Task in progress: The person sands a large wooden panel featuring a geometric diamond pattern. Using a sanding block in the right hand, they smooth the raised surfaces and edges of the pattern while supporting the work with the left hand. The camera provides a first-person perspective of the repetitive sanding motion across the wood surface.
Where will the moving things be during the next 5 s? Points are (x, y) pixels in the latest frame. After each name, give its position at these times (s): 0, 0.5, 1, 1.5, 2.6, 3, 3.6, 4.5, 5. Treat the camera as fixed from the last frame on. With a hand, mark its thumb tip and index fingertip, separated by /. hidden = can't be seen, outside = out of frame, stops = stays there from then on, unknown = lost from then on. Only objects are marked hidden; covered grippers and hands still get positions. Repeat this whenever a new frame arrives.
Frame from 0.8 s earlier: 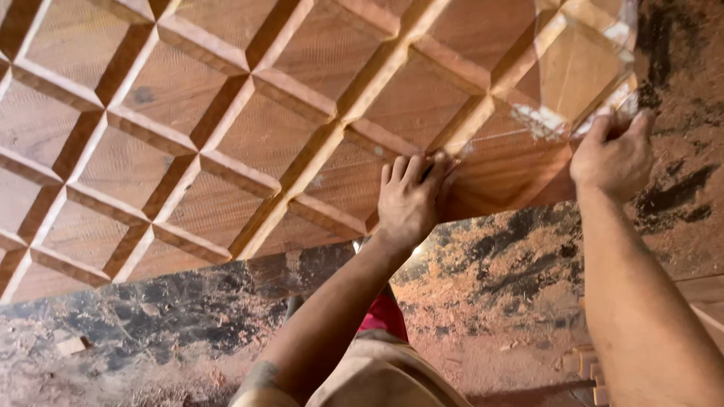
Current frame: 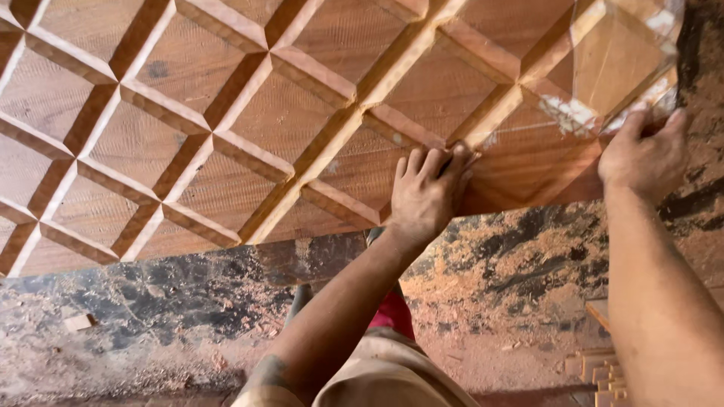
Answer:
small folded piece of sandpaper: (465, 154) (450, 168) (411, 212) (440, 177) (412, 219) (438, 180) (458, 158) (555, 67) (533, 82)
left hand: (457, 180)/(455, 156) (451, 189)/(451, 165) (426, 212)/(426, 195) (445, 198)/(440, 178) (425, 221)/(421, 200) (449, 196)/(443, 174) (468, 162)/(464, 138) (557, 79)/(558, 52) (544, 89)/(547, 58)
right hand: (644, 112)/(656, 125) (638, 106)/(653, 123) (639, 110)/(655, 124) (639, 111)/(654, 124) (639, 110)/(656, 123) (642, 106)/(657, 121) (627, 115)/(618, 144) (623, 124)/(617, 154) (614, 122)/(612, 150)

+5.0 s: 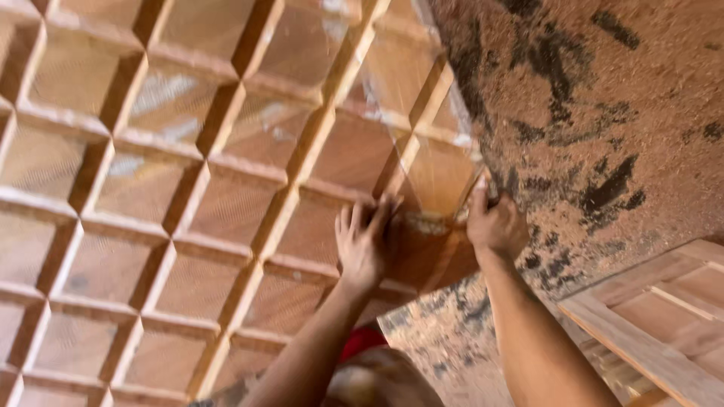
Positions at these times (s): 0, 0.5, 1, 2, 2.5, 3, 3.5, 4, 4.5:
small folded piece of sandpaper: (393, 202) (394, 209) (401, 176) (419, 135) (379, 188) (383, 180) (383, 182) (406, 139) (404, 129)
left hand: (403, 204)/(395, 185) (407, 211)/(398, 193) (408, 189)/(400, 172) (423, 153)/(414, 138) (386, 197)/(374, 184) (384, 193)/(372, 164) (362, 201)/(385, 160) (371, 174)/(401, 134) (380, 158)/(399, 122)

